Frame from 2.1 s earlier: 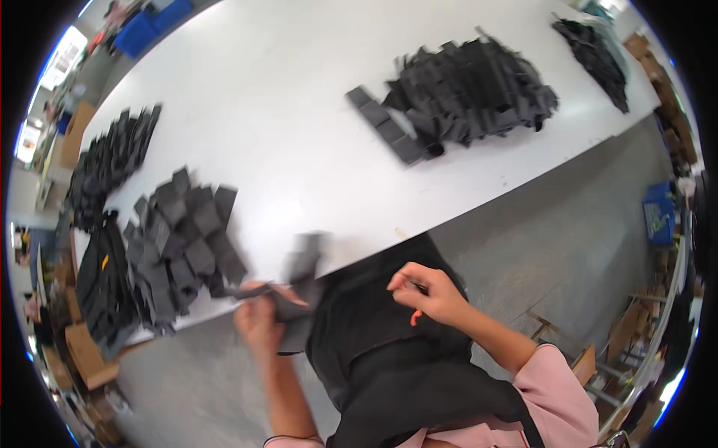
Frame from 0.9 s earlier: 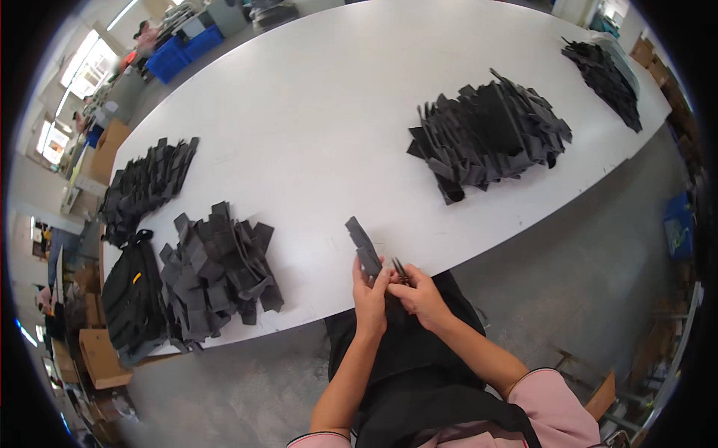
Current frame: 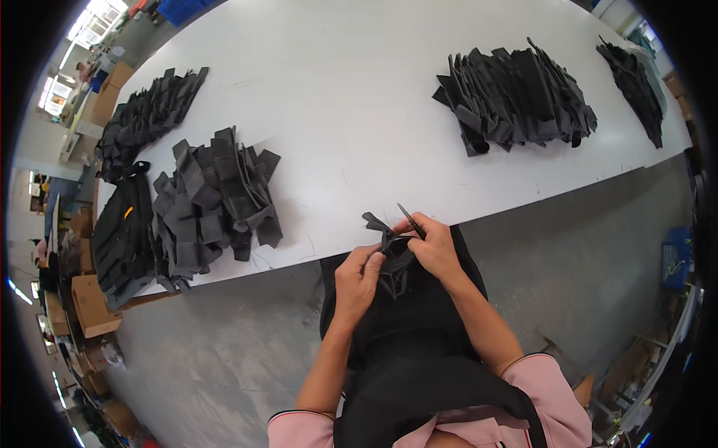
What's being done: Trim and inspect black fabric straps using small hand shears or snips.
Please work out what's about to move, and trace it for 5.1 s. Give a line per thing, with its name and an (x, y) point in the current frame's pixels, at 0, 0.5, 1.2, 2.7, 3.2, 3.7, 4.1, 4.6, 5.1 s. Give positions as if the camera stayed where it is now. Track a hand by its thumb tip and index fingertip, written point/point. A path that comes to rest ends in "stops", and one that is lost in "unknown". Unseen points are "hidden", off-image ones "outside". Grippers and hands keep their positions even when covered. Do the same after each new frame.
black fabric strap: (392, 251) (388, 286) (394, 295) (386, 305) (385, 310) (384, 312) stops
thread snips with orange loop: (414, 224) (415, 265) (414, 271) (411, 290) (411, 294) (414, 297) (415, 298) (418, 300) (410, 305)
left hand: (378, 253)/(377, 245) (364, 244)/(389, 267) (371, 248)/(393, 274) (380, 256)/(395, 288) (381, 257)/(395, 290) (388, 263)/(399, 294) (389, 266)/(400, 296) stops
right hand: (414, 241)/(400, 225) (418, 272)/(417, 250) (422, 282)/(417, 266) (423, 294)/(415, 283) (423, 296)/(418, 291) (424, 300)/(426, 296) (424, 307)/(416, 302) (427, 304)/(421, 293) (432, 303)/(424, 297)

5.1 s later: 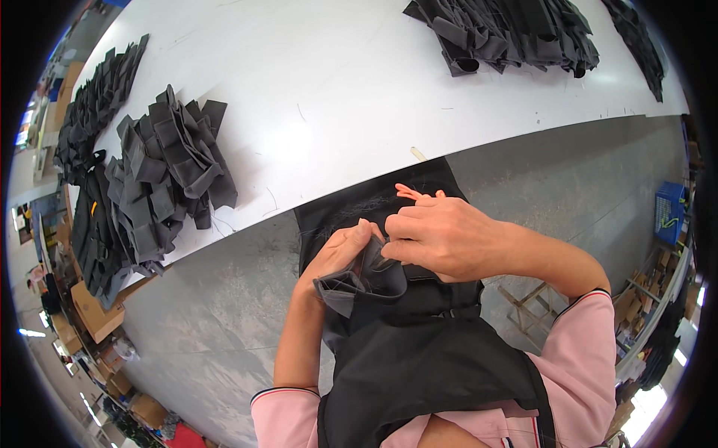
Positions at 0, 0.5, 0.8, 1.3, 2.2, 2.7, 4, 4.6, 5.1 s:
black fabric strap: (365, 273) (367, 273) (382, 223) (347, 201) (332, 207) (334, 204) (332, 200) (335, 205) (319, 212)
thread snips with orange loop: (389, 260) (390, 259) (410, 258) (385, 210) (381, 230) (389, 227) (381, 242) (379, 249) (374, 231)
left hand: (364, 216)/(381, 251) (367, 216)/(383, 249) (372, 218)/(371, 211) (365, 245)/(347, 205) (364, 234)/(334, 204) (363, 233)/(338, 204) (311, 208)/(363, 188) (315, 210)/(362, 185) (324, 211)/(319, 179)
right hand: (417, 254)/(406, 249) (409, 257)/(399, 251) (415, 254)/(394, 231) (391, 219)/(372, 211) (400, 242)/(388, 224) (399, 237)/(395, 217) (384, 249)/(381, 231) (383, 247)/(379, 236) (377, 245)/(373, 226)

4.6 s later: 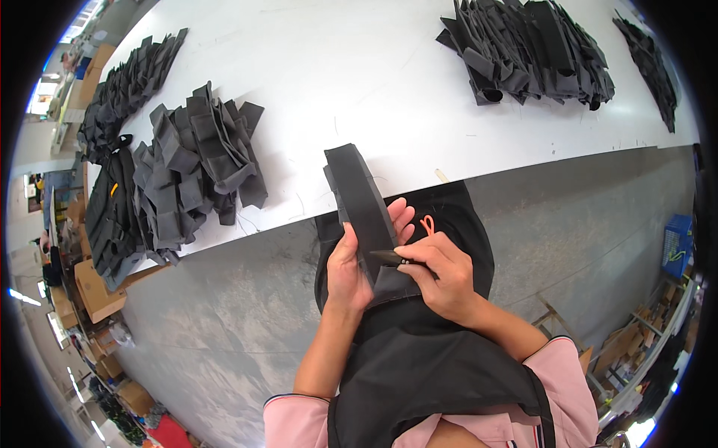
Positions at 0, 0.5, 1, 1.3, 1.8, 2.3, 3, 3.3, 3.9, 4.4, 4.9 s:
black fabric strap: (361, 215) (345, 221) (344, 218) (347, 216) (346, 217) (347, 218) (349, 220) (351, 222) (356, 223) (356, 222) (356, 208)
thread snips with orange loop: (399, 260) (396, 243) (404, 261) (391, 265) (387, 279) (408, 249) (414, 254) (409, 252) (408, 254) (411, 254) (376, 251)
left hand: (343, 218)/(388, 199) (352, 220)/(347, 190) (328, 217)/(343, 186) (331, 214)/(359, 192) (323, 217)/(358, 194) (319, 219)/(353, 197) (324, 221)/(358, 205) (325, 222)/(360, 208) (329, 220)/(364, 209) (334, 221)/(368, 210) (336, 209)/(367, 197)
right hand: (403, 258)/(401, 247) (397, 257)/(396, 238) (404, 268)/(403, 250) (392, 273)/(391, 255) (392, 279)/(387, 266) (412, 254)/(412, 237) (416, 260)/(414, 247) (410, 260)/(408, 244) (409, 261)/(406, 245) (418, 260)/(413, 247) (380, 260)/(378, 243)

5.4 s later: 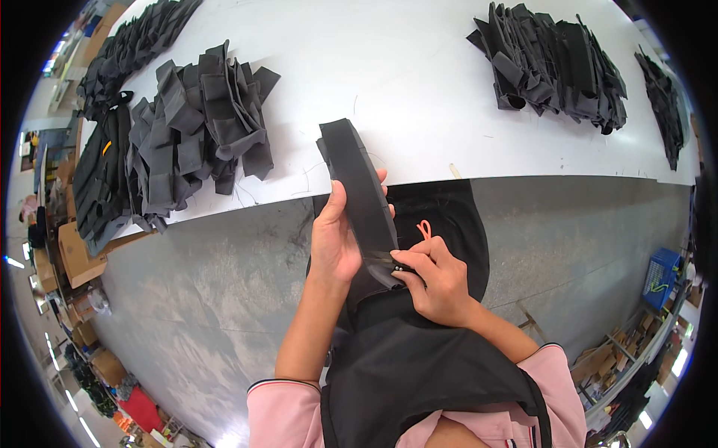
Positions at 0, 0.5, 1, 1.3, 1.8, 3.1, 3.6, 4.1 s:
black fabric strap: (363, 202) (362, 205) (357, 199) (351, 212) (354, 217) (373, 214) (378, 226) (382, 228)
thread snips with orange loop: (394, 265) (396, 267) (411, 253) (396, 250) (383, 262) (428, 221) (423, 215) (426, 220)
left hand: (330, 181)/(371, 170) (332, 183)/(363, 172) (339, 192)/(361, 193) (362, 204)/(361, 218) (367, 207)/(367, 222) (366, 208)/(376, 199) (387, 224)/(385, 215) (401, 237)/(392, 217)
right hand: (401, 270)/(398, 255) (404, 270)/(400, 256) (411, 256)/(413, 240) (397, 260)/(398, 243) (384, 271)/(383, 254) (425, 230)/(430, 207) (426, 221)/(425, 204) (425, 230)/(428, 210)

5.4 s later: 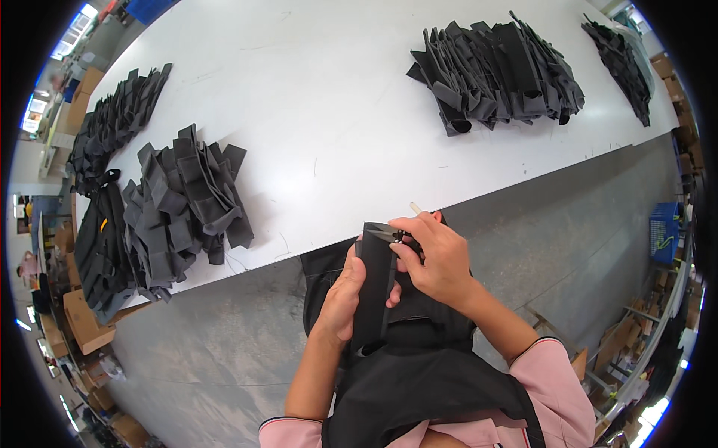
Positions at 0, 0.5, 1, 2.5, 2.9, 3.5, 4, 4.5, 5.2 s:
black fabric strap: (375, 282) (377, 283) (374, 283) (382, 241) (375, 269) (369, 264) (367, 266) (368, 268) (372, 271)
thread snips with orange loop: (396, 236) (401, 239) (412, 225) (422, 214) (407, 209) (397, 251) (403, 257) (398, 260) (400, 262)
left hand: (352, 254)/(375, 234) (356, 252)/(375, 228) (353, 253)/(372, 231) (395, 255)/(378, 214) (379, 262)/(386, 253) (377, 261)/(377, 254) (380, 267)/(376, 260) (380, 270)/(378, 262) (384, 273)/(382, 264)
right hand: (400, 243)/(398, 223) (411, 245)/(405, 228) (415, 228)/(411, 215) (409, 221)/(406, 214) (385, 224)/(385, 210) (400, 257)/(398, 240) (397, 265)/(398, 251) (400, 265)/(400, 251) (405, 266)/(403, 254)

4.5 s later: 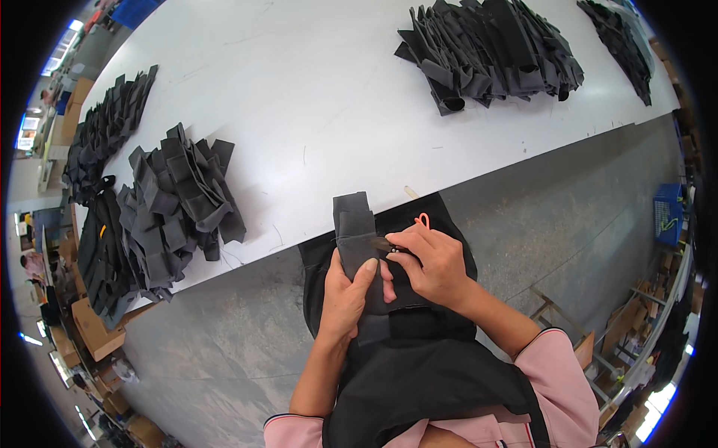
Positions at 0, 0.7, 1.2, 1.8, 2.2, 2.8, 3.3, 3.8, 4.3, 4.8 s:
black fabric strap: (362, 256) (366, 260) (367, 260) (369, 261) (372, 258) (367, 258) (372, 264) stops
thread snips with orange loop: (394, 248) (395, 249) (398, 247) (404, 246) (370, 258) (413, 249) (403, 254) (416, 250) (389, 250) (386, 252)
left hand: (375, 258)/(373, 250) (379, 262)/(378, 252) (380, 261)/(379, 253) (382, 260)/(379, 253) (385, 266)/(382, 255) (379, 257)/(375, 252) (384, 264)/(383, 253) (384, 264)/(383, 254) (381, 263)/(381, 253) (389, 267)/(386, 255)
right hand: (396, 252)/(395, 237) (401, 253)/(398, 241) (400, 251)/(399, 236) (400, 255)/(398, 245) (380, 261)/(372, 248) (413, 254)/(417, 233) (406, 259)/(406, 244) (418, 255)/(419, 240) (397, 253)/(393, 240) (394, 255)/(389, 242)

